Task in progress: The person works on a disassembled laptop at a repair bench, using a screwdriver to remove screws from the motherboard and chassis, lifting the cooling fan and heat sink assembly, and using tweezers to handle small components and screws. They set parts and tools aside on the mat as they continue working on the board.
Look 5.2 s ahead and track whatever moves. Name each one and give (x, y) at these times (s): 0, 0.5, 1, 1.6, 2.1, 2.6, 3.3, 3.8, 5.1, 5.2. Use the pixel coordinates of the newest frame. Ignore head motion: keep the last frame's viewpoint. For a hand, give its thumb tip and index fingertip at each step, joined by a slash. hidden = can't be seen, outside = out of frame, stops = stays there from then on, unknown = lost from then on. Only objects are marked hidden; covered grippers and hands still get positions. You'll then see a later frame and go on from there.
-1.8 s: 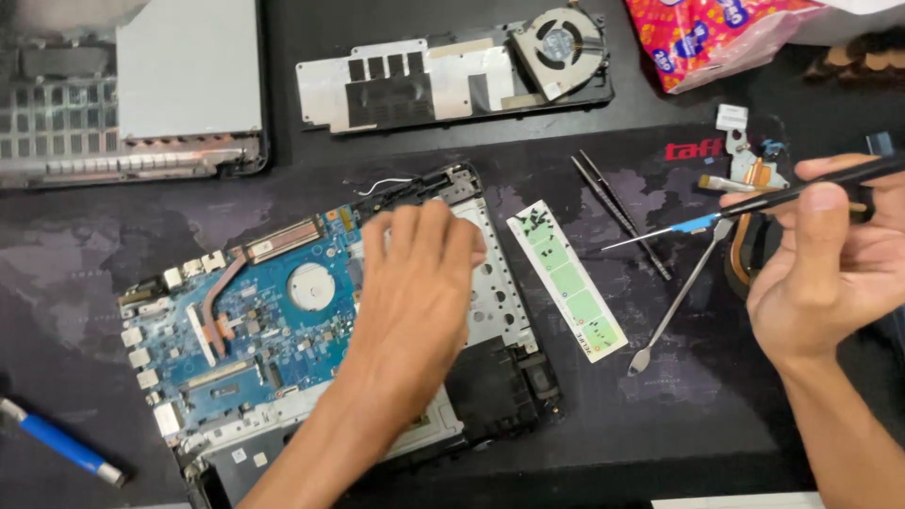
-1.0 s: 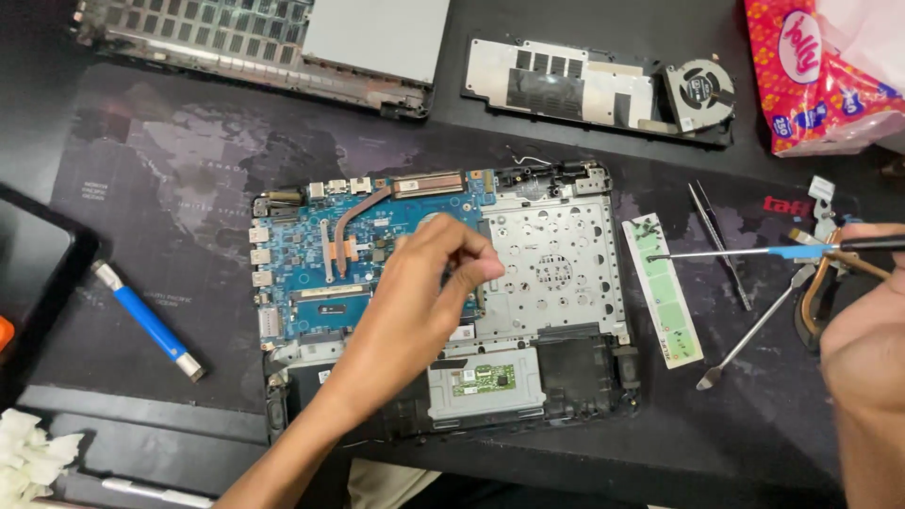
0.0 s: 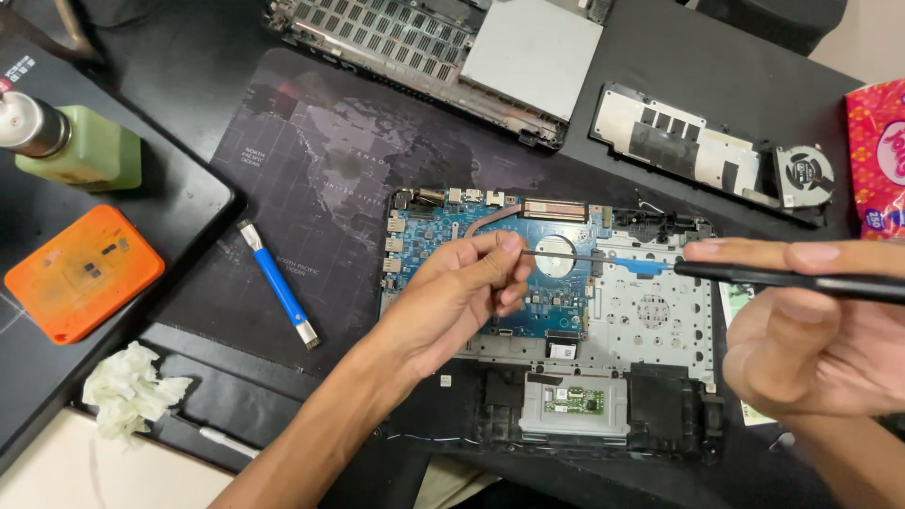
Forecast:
black and blue screwdriver: (735, 273) (656, 200) (539, 211) (485, 251) (478, 266) (483, 267) (483, 269) (479, 270) (467, 272) (476, 280)
left hand: (514, 240)/(517, 266) (473, 208)/(478, 243) (352, 154)/(388, 159) (404, 174)/(409, 162) (438, 259)/(433, 217) (438, 251)/(441, 221) (457, 267)/(445, 221) (452, 265)/(443, 223) stops
right hand: (813, 288)/(789, 260) (722, 187)/(735, 164) (561, 204)/(603, 150) (506, 248)/(539, 206) (498, 276)/(532, 226) (502, 278)/(540, 229) (500, 285)/(538, 240) (496, 285)/(531, 245) (486, 288)/(482, 249) (483, 291)/(480, 258)

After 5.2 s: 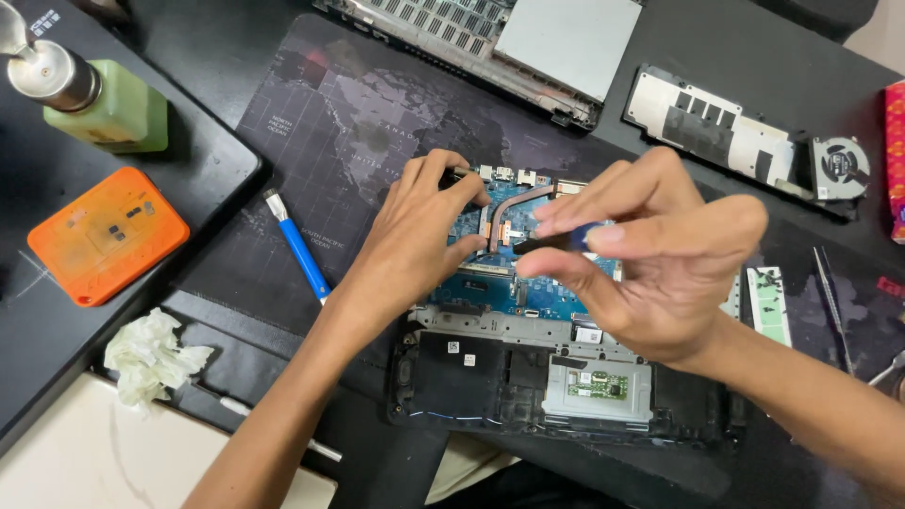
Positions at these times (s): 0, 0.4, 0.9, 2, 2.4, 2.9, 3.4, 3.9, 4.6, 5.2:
black and blue screwdriver: (543, 242) (529, 235) outside (863, 306) outside outside (856, 214) (559, 136) (524, 142) (525, 144)
left hand: (480, 247)/(480, 200) (481, 243)/(481, 198) (579, 273)/(589, 236) (676, 316)/(678, 300) (689, 308)/(686, 297) (683, 310)/(673, 301) (574, 242)/(570, 207) (471, 228)/(439, 122) (481, 239)/(451, 132) (481, 238)/(455, 135)
right hand: (544, 257)/(557, 216) (537, 275)/(548, 223) outside outside outside outside (868, 219)/outside (587, 135)/(649, 75) (527, 171)/(621, 93) (544, 134)/(611, 65)

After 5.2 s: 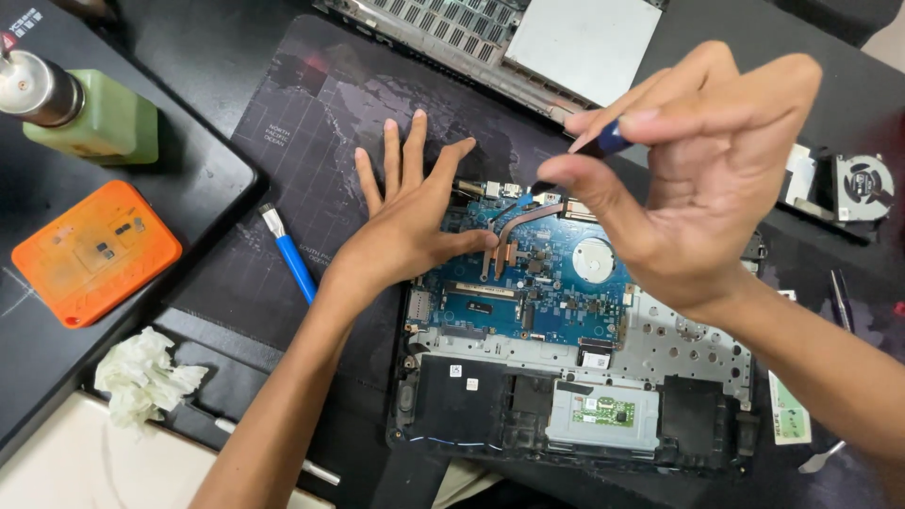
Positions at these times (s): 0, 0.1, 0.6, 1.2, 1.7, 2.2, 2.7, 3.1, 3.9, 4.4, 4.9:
black and blue screwdriver: (554, 173) (543, 160) (533, 168) (592, 148) (895, 325) (876, 358) (863, 400) (870, 475) stops
left hand: (493, 247)/(467, 142) (493, 248)/(467, 142) (494, 249)/(468, 145) (487, 241)/(467, 138) (660, 354)/(689, 313) (794, 357)/(811, 330) (770, 342)/(820, 322) (765, 338)/(821, 319) (749, 342)/(808, 327) (760, 359)/(795, 341) (778, 359)/(786, 338)
right hand: (570, 157)/(644, 90) (562, 168)/(649, 99) (554, 163)/(613, 108) (597, 162)/(700, 85) outside outside (882, 354)/(885, 323) (893, 377)/outside outside (885, 360)/(894, 347) (862, 353)/(885, 352)

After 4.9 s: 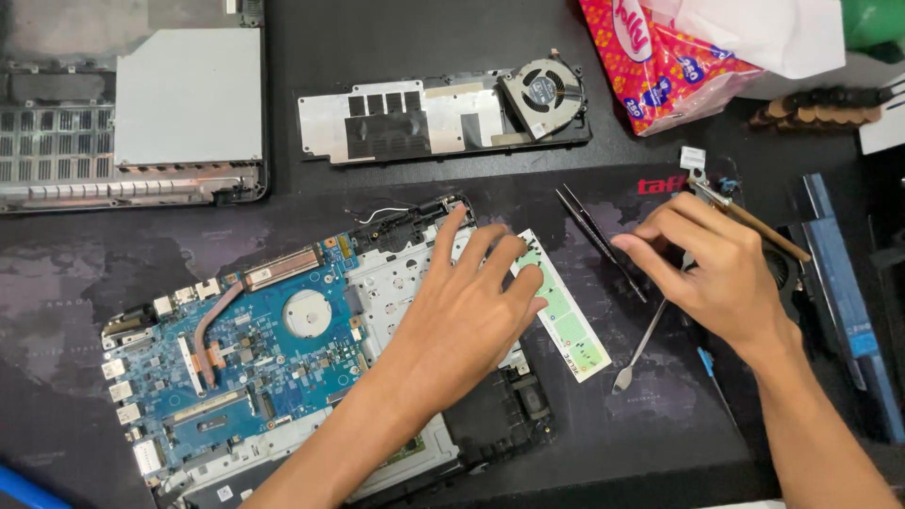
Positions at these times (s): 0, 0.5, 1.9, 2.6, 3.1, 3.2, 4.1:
metal tweezers: (601, 242) (601, 237) (616, 318) (568, 336) (565, 349) (558, 352) (559, 372)
opened laptop with blue motherboard: (328, 373) (328, 373) (327, 449) (334, 461) stops
left hand: (524, 305)/(524, 282) (392, 337)/(427, 302) (443, 353)/(437, 289) (444, 359)/(451, 340) (433, 408)/(455, 354) (432, 412)/(455, 353) (434, 408)/(453, 364)
right hand: (623, 243)/(643, 231) (600, 251)/(606, 218) (566, 330)/(553, 311) (539, 347)/(543, 327) (536, 355)/(536, 337) (532, 356)/(531, 340) (525, 364)/(526, 353)

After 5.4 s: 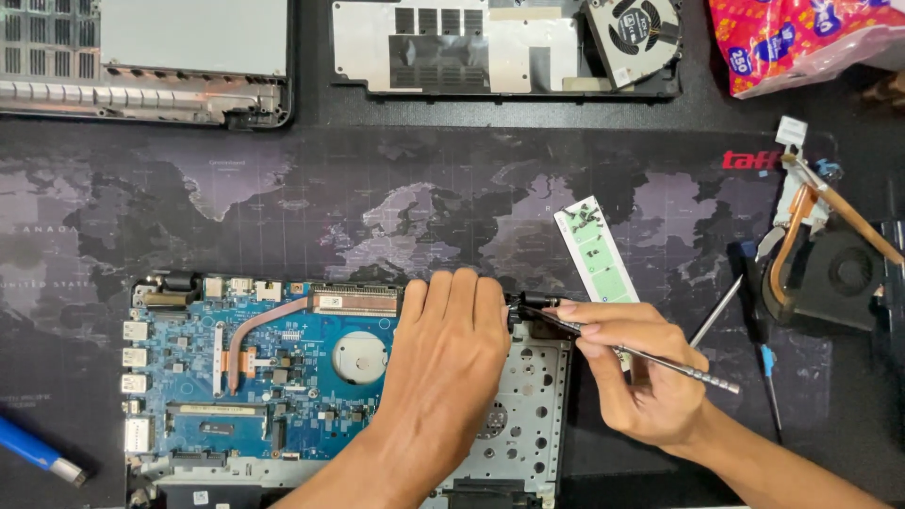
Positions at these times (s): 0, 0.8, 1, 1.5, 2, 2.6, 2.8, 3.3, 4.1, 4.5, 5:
metal tweezers: (629, 351) (618, 357) (618, 356) (618, 362) (653, 448) (530, 385) (530, 379) (531, 373) (532, 377) (544, 362) (540, 356)
left hand: (458, 358)/(485, 319) (489, 324)/(485, 316) (481, 329)/(482, 312) (461, 358)/(474, 319) (467, 343)/(473, 328) (462, 353)/(474, 308) (464, 356)/(472, 330) (437, 363)/(451, 341) (452, 348)/(436, 327) (420, 384)/(439, 340) (403, 329)/(397, 284)
right hand: (583, 337)/(596, 326) (569, 338)/(581, 331) (568, 338)/(580, 331) (570, 342)/(582, 334) (604, 413)/(596, 386) (515, 367)/(501, 314) (519, 373)/(501, 311) (526, 376)/(502, 311) (526, 376)/(492, 315) (524, 369)/(469, 317) (539, 357)/(517, 302)

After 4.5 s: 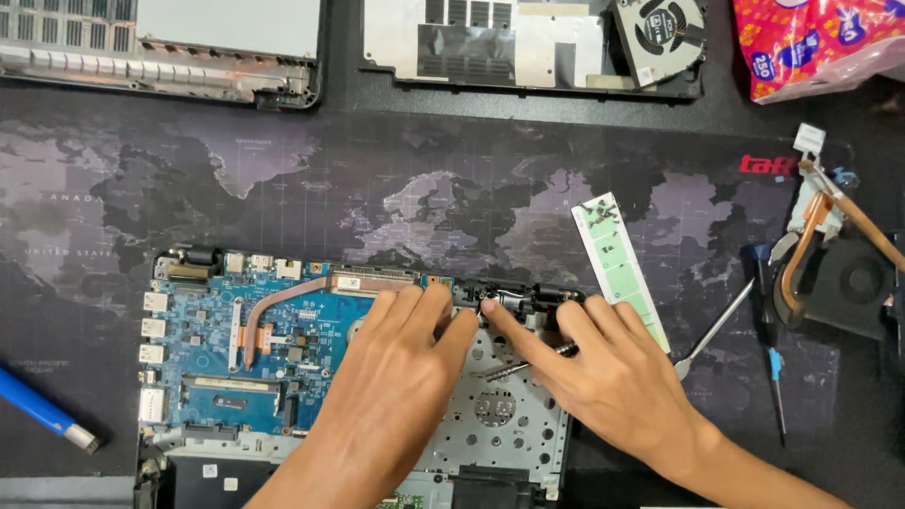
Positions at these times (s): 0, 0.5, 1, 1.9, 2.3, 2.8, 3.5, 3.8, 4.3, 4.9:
black and blue screwdriver: (769, 336) (769, 336) (782, 336) (804, 336) (863, 270) outside outside (443, 273) (332, 387) (378, 362)
metal tweezers: (563, 352) (559, 345) (709, 217) (702, 236) stops
silver laptop cooling fan: (659, 33) (659, 33) (659, 33) (659, 33) (659, 33) (659, 33) outside (427, 186) (327, 328) (342, 331)
left hand: (439, 367)/(460, 324) (430, 306)/(426, 261) (507, 328)/(503, 260) (571, 330)/(591, 252) (550, 305)/(574, 225) (498, 271)/(497, 178) (185, 334)/(109, 244) (284, 411)/(246, 291) (275, 321)/(292, 285) (277, 336)/(254, 286)
right hand: (541, 359)/(492, 302) (557, 348)/(540, 289) (701, 228)/(724, 173) (762, 275)/(795, 235) (823, 246)/(840, 203) (757, 138)/(773, 61) (761, 14)/outside (482, 251)/(415, 67) (372, 387)/(311, 256) (383, 382)/(364, 252)

